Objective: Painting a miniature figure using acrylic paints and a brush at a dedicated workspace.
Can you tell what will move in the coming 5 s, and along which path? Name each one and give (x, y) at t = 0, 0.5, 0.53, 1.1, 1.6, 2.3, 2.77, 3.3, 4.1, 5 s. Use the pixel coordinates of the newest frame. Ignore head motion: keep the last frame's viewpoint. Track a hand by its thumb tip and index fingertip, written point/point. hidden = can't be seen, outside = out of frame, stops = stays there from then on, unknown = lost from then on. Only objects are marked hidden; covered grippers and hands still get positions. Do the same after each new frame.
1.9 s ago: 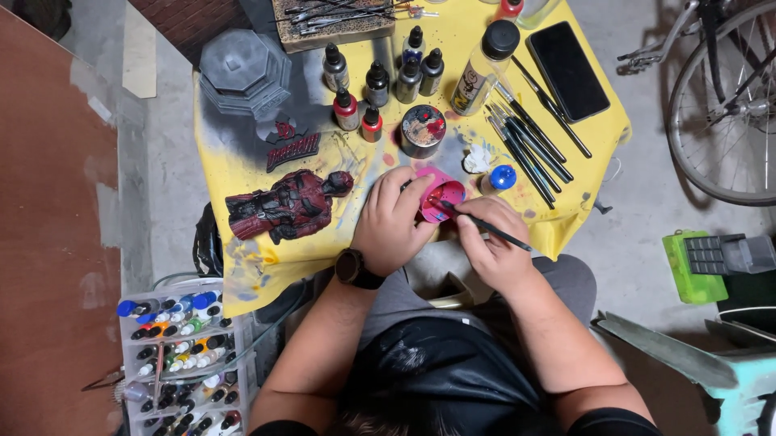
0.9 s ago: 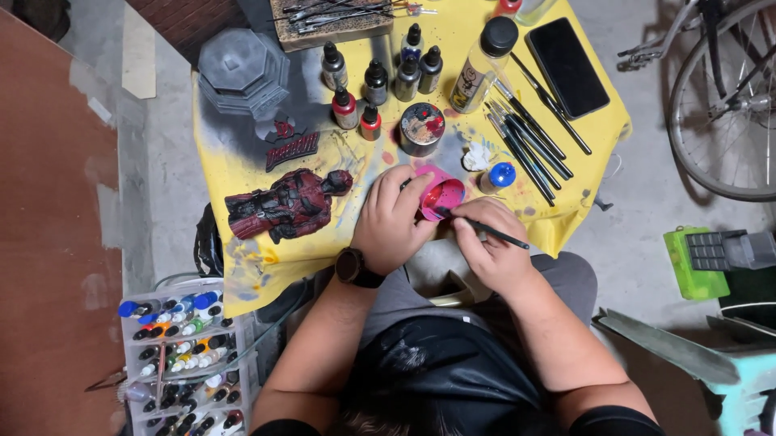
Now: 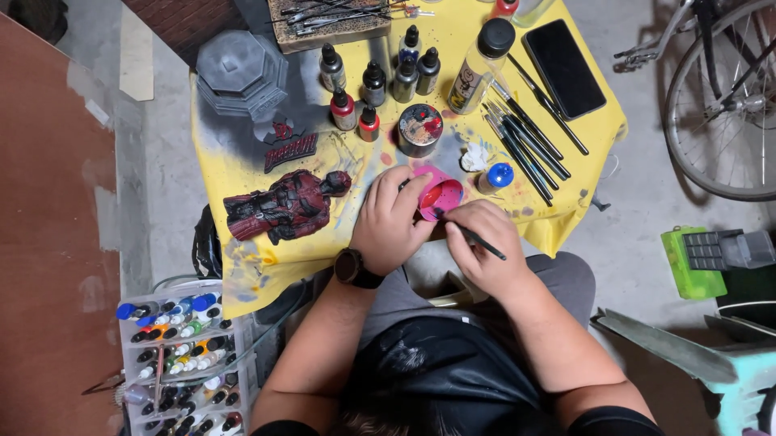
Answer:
dark-handled paintbrush: (470, 235) (477, 227) (477, 228) (475, 229) (477, 227) (480, 227) (482, 227) (499, 221) (477, 218) (546, 218)
right hand: (451, 221)/(447, 212) (455, 218)/(451, 210) (454, 219)/(450, 211) (451, 219)/(447, 211) (450, 217)/(446, 208) (457, 218)/(452, 208) (459, 216)/(455, 207) (481, 214)/(477, 207) (459, 213)/(459, 208) (525, 206)/(521, 205)

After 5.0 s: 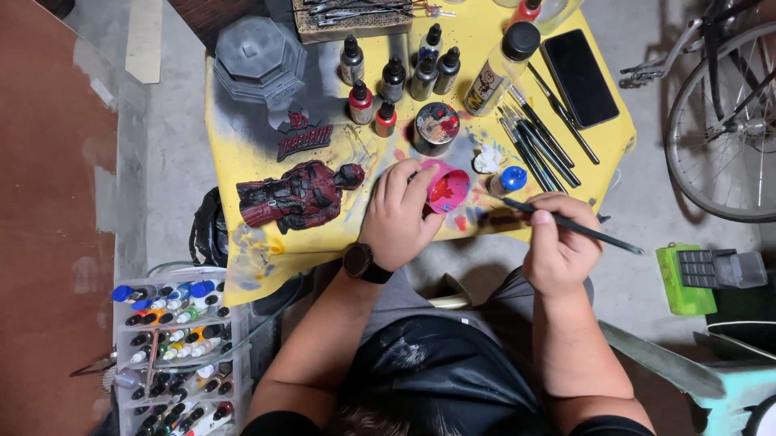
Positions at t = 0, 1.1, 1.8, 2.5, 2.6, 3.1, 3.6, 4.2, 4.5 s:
pink paint mixing cup: (445, 188) (437, 178) stops
dark-handled paintbrush: (560, 220) (519, 228) (525, 228) (539, 223) (546, 222) (540, 241) (544, 238) (558, 233) (533, 240)
left hand: (435, 193)/(436, 170) (440, 190)/(424, 158) (447, 196)/(422, 160) (452, 197)/(417, 152) (454, 201)/(415, 152) (415, 215)/(426, 186) (452, 250)/(441, 238) (442, 245)/(434, 229) (439, 239)/(435, 226)
right hand: (540, 207)/(536, 206) (505, 215)/(501, 214) (510, 214)/(504, 214) (526, 209)/(521, 215) (536, 209)/(527, 216) (521, 232)/(518, 227) (532, 230)/(527, 230) (552, 227)/(546, 228) (520, 230)/(515, 228)

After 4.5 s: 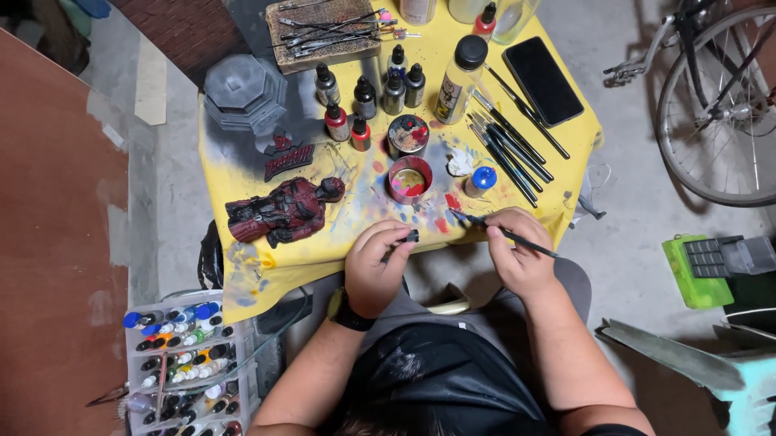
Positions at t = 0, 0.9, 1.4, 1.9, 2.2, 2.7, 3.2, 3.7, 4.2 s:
dark-handled paintbrush: (504, 233) (557, 188) (517, 172) (545, 208) (547, 226) (544, 238) (534, 258) (526, 250) (396, 298)
small bottle with wide blue cap: (481, 182) (481, 182) (487, 181) (508, 213) (510, 233) (510, 247) (506, 265) (506, 301) (400, 327)
left hand: (414, 239)/(408, 226) (476, 192)/(478, 180) (490, 175)/(485, 168) (513, 218)/(514, 194) (512, 240)/(522, 216) (505, 252)/(514, 235) (492, 269)/(514, 257) (479, 333)/(480, 301) (353, 374)/(356, 351)
right hand: (491, 224)/(487, 223) (510, 202)/(536, 195) (473, 189)/(501, 185) (495, 224)/(522, 222) (501, 243)/(528, 243) (500, 256)/(526, 258) (499, 280)/(524, 274) (497, 314)/(527, 301) (394, 363)/(414, 339)

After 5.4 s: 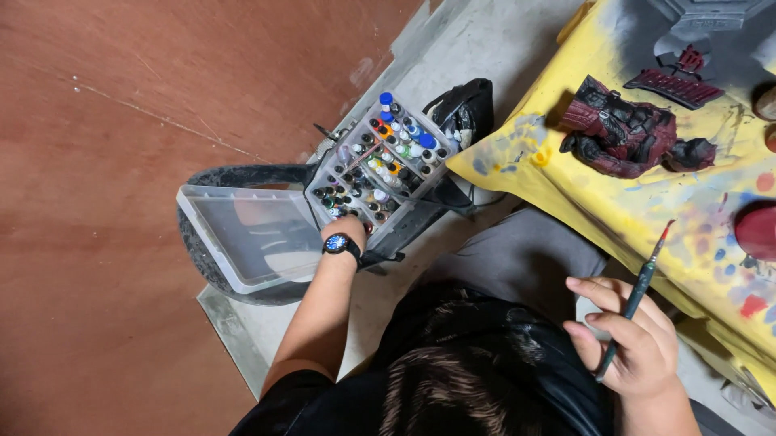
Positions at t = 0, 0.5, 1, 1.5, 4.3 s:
dark-handled paintbrush: (635, 298) (653, 295) (696, 312) (676, 311) hidden
left hand: (356, 231)/(350, 225) (345, 212)/(345, 213) (326, 162)/(329, 161) (327, 152)/(335, 153) (435, 217)/(414, 191)
right hand: (572, 328)/(595, 322) (587, 326)/(612, 318) (619, 324)/(646, 325) (603, 319)/(635, 328) unknown

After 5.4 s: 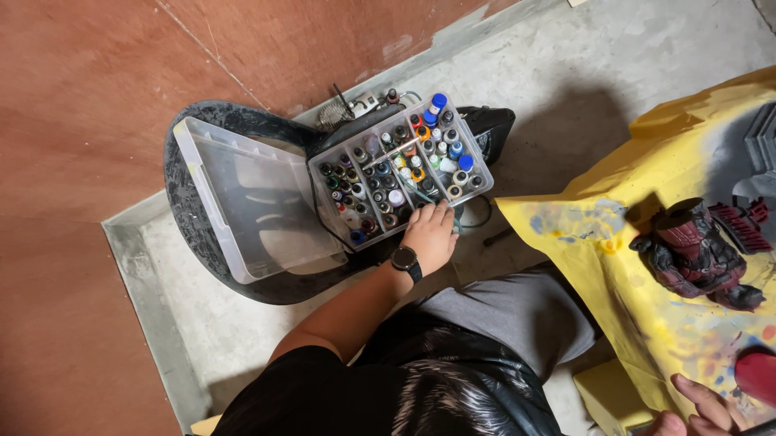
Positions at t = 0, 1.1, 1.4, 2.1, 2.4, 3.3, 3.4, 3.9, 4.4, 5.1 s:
blue dropper bottle with white label: hidden hidden hidden (608, 254) outside outside outside outside outside outside
small white bottle cap: hidden hidden hidden (584, 228) (765, 421) hidden hidden hidden hidden outside
left hand: (456, 235)/(453, 208) (338, 184)/(328, 182) (339, 191)/(330, 189) (578, 240)/(590, 232) (762, 425)/outside outside outside outside outside outside

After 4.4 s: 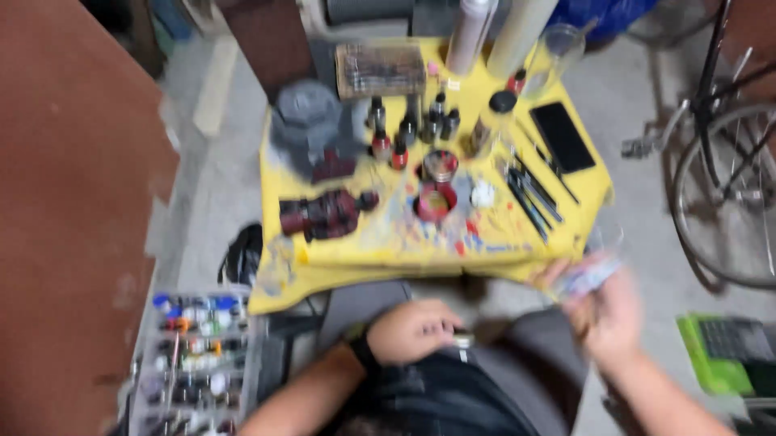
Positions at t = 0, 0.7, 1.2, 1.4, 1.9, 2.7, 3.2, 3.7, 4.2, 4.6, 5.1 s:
pink paint mixing cup: (435, 201) (435, 201) (435, 201) (435, 201) (435, 201) (435, 201) (435, 201) (436, 206) (446, 217) stops
dark-handled paintbrush: hidden (541, 282) (532, 284) (535, 290) (535, 269) (522, 252) (530, 208) (526, 208) (523, 212) (519, 212) (514, 214)
blue dropper bottle with white label: (589, 279) (516, 303) (506, 299) (504, 303) (496, 286) (482, 264) (493, 216) (495, 213) (480, 223) (473, 219) (468, 219)
small white bottle cap: hidden (491, 299) (488, 298) (485, 297) (477, 279) (457, 256) (405, 215) hidden hidden hidden hidden
left hand: (454, 337)/(462, 324) (475, 316)/(482, 281) (487, 299)/(466, 292) (486, 288)/(458, 304) (485, 280)/(462, 279) (461, 259)/(462, 246) (407, 215)/(412, 207) (452, 225)/(417, 185) (452, 233)/(437, 197) (450, 226)/(437, 198) (447, 228)/(436, 197)
right hand: (769, 224)/(765, 231) (518, 320)/(515, 292) (515, 298)/(511, 293) (505, 315)/(509, 294) (493, 304)/(499, 278) (470, 278)/(487, 260) (488, 223)/(502, 206) (491, 216)/(509, 204) (471, 229)/(492, 218) (465, 226)/(483, 218) (461, 226)/(479, 220)

